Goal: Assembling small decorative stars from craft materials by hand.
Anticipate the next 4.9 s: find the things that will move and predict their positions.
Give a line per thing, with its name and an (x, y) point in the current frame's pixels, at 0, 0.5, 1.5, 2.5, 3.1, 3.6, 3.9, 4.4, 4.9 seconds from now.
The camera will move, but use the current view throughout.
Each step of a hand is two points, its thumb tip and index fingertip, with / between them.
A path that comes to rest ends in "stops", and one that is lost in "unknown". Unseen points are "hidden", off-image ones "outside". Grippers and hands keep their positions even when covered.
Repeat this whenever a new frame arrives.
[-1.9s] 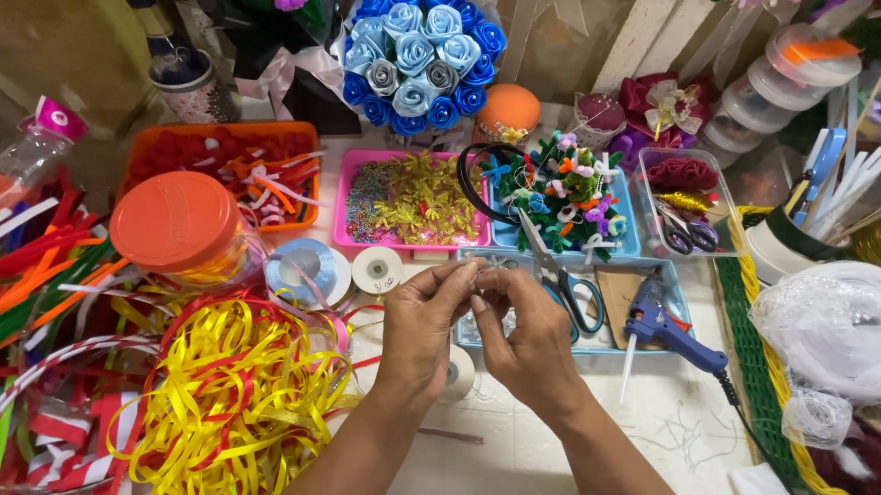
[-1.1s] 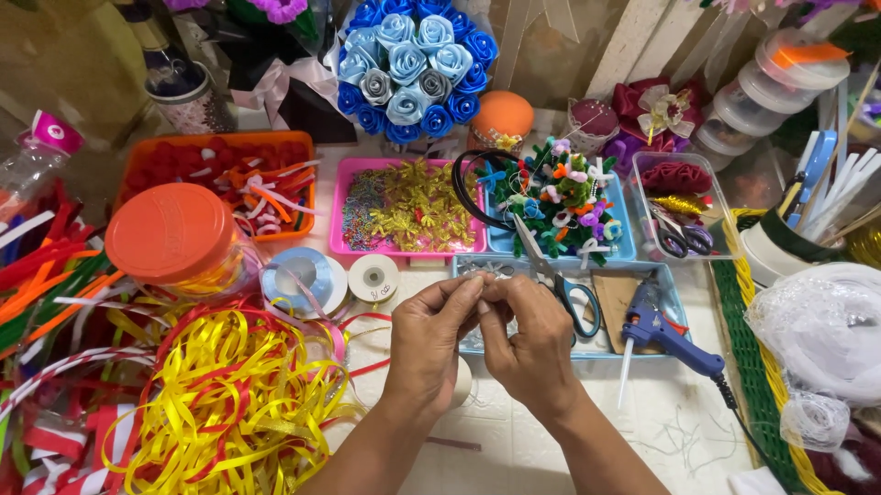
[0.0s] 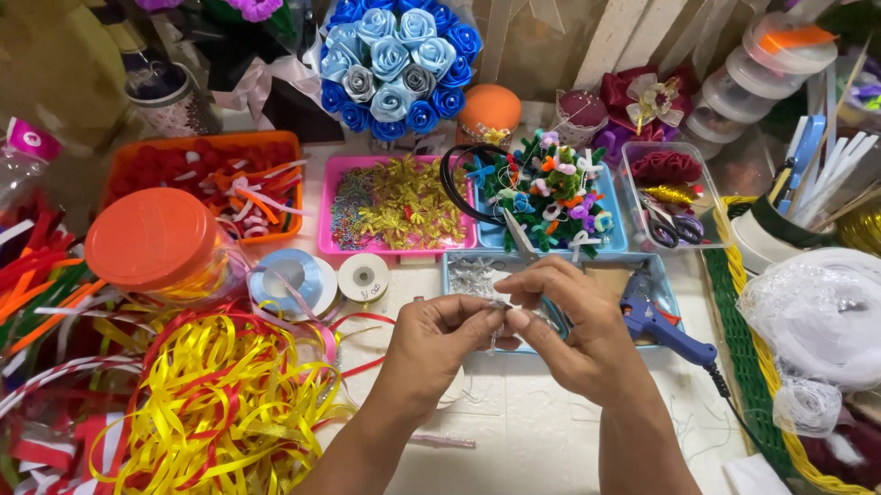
small silver ribbon piece: (498, 311) (510, 330) (507, 346) (524, 362) (498, 351) (500, 322) (489, 279) (430, 262) (444, 269)
left hand: (499, 314)/(506, 312) (514, 337)/(522, 331) (507, 351)/(510, 355) (528, 370)/(541, 358) (500, 359)/(512, 352) (502, 324)/(515, 327) (483, 296)/(498, 285) (430, 266)/(437, 251) (440, 274)/(453, 261)
right hand: (514, 310)/(500, 288) (514, 330)/(502, 319) (519, 360)/(500, 336) (535, 346)/(546, 358) (507, 336)/(514, 354) (508, 306)/(516, 323) (533, 278)/(505, 264) (457, 309)/(449, 298) (471, 309)/(464, 287)

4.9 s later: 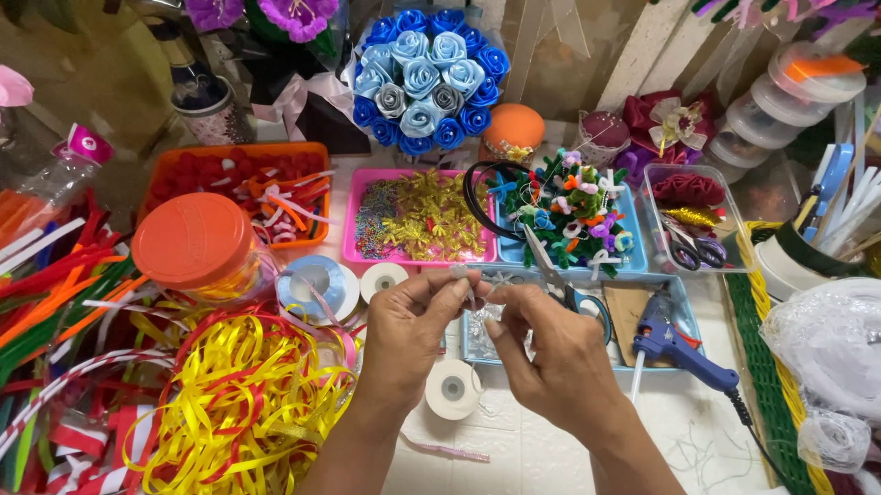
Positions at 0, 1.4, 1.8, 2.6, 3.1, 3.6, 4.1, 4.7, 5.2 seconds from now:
small silver ribbon piece: (468, 281) (501, 304) (498, 314) (505, 325) (507, 321) (508, 322) (508, 327) stops
left hand: (464, 285)/(477, 273) (485, 302)/(500, 298) (493, 311)/(507, 309) (503, 320)/(516, 325) (504, 329)/(517, 334) (500, 330)/(517, 326) (511, 335)/(522, 341) (511, 346)/(528, 332) (515, 341)/(528, 326)
right hand: (494, 320)/(488, 299) (517, 314)/(512, 312) (515, 313)/(519, 315) (522, 317)/(522, 317) (510, 328)/(507, 307) (514, 329)/(516, 323) (517, 326)/(505, 321) (522, 321)/(523, 327) (518, 322)/(521, 325)

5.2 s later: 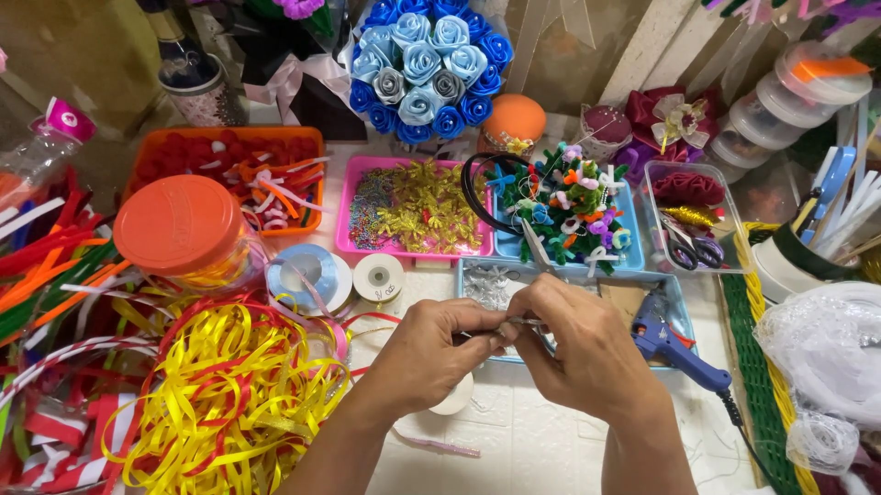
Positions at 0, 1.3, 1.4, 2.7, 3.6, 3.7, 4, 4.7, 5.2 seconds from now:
left hand: (512, 337)/(525, 323) (495, 330)/(505, 327) (496, 333)/(505, 332) (487, 311)/(498, 312) (479, 332)/(485, 337) (480, 327)/(486, 334) (482, 321)/(484, 325) (503, 327)/(504, 334) (502, 327)/(508, 323)
right hand: (515, 319)/(519, 322) (531, 328)/(528, 324) (541, 322)/(538, 334) (552, 312)/(573, 292) (522, 299)/(519, 329) (516, 283)/(508, 280) (532, 316)/(523, 299) (523, 311)/(515, 316) (515, 317)/(518, 321)

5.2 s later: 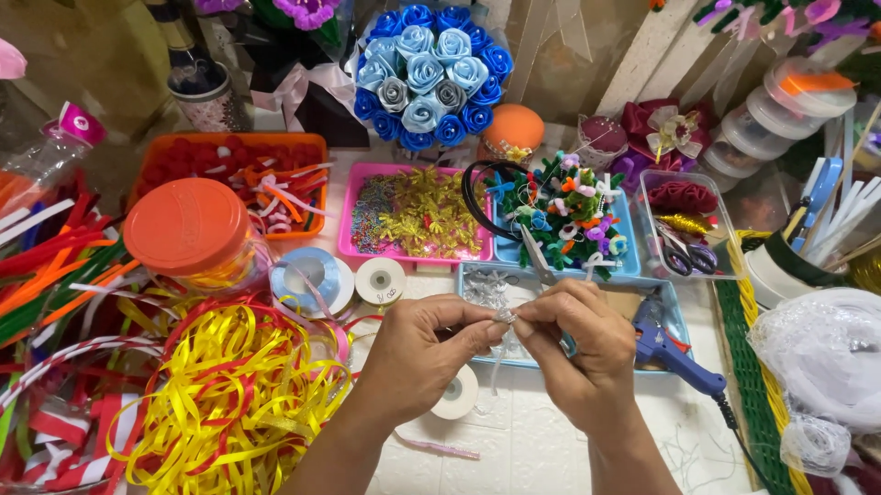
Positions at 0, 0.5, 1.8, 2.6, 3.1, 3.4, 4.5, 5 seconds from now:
small silver ribbon piece: (504, 318) (499, 315) (506, 323) (516, 323) (518, 314) (522, 308) (520, 329) (519, 317)
left hand: (504, 327)/(509, 324) (505, 326)/(514, 317) (503, 333)/(512, 331) (524, 360)/(519, 308) (526, 333)/(518, 309) (514, 320)/(519, 310) (524, 342)/(531, 310) (508, 324)/(511, 316)
right hand: (516, 317)/(520, 321) (505, 320)/(509, 304) (513, 327)/(513, 314) (535, 305)/(539, 320) (540, 303)/(537, 316) (537, 303)/(531, 315) (543, 323)/(542, 342) (535, 320)/(539, 335)

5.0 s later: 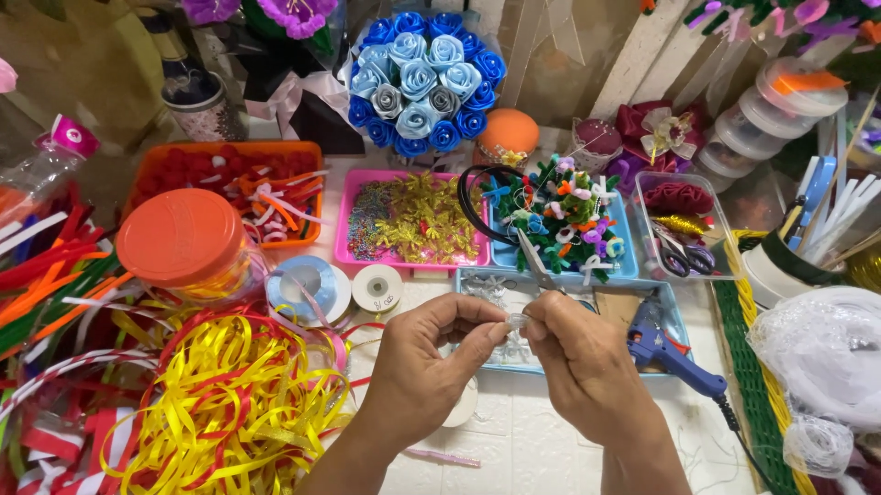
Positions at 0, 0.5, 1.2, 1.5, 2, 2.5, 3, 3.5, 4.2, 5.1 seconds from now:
small silver ribbon piece: (515, 322) (514, 319) (511, 315) (510, 311) (511, 312) (509, 311) (503, 305) (502, 299) (511, 318) (511, 328)
left hand: (504, 329)/(507, 321) (510, 333)/(509, 325) (507, 330)/(501, 321) (500, 322)/(506, 309) (498, 323)/(508, 314) (497, 324)/(509, 315) (489, 316)/(499, 308) (494, 312)/(501, 305) (500, 329)/(508, 324) (503, 334)/(512, 321)
right hand: (531, 325)/(536, 340) (532, 317)/(543, 343) (525, 316)/(527, 343) (521, 313)/(525, 340) (525, 317)/(526, 338) (524, 319)/(525, 340) (517, 313)/(516, 335) (514, 307)/(517, 330) (522, 326)/(519, 350) (520, 333)/(514, 352)

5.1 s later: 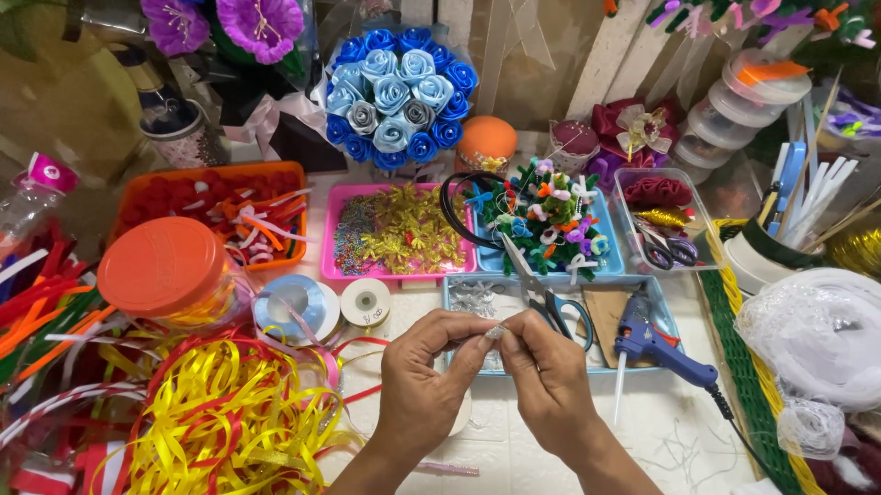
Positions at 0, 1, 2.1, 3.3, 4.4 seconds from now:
left hand: (487, 339)/(496, 326) (478, 338)/(486, 331) (482, 358)/(497, 338) (484, 350)/(484, 352) (493, 350)/(496, 346)
right hand: (505, 336)/(501, 356) (500, 338)/(500, 353) (503, 353)/(508, 366) (525, 337)/(518, 330) (517, 345)/(512, 343)

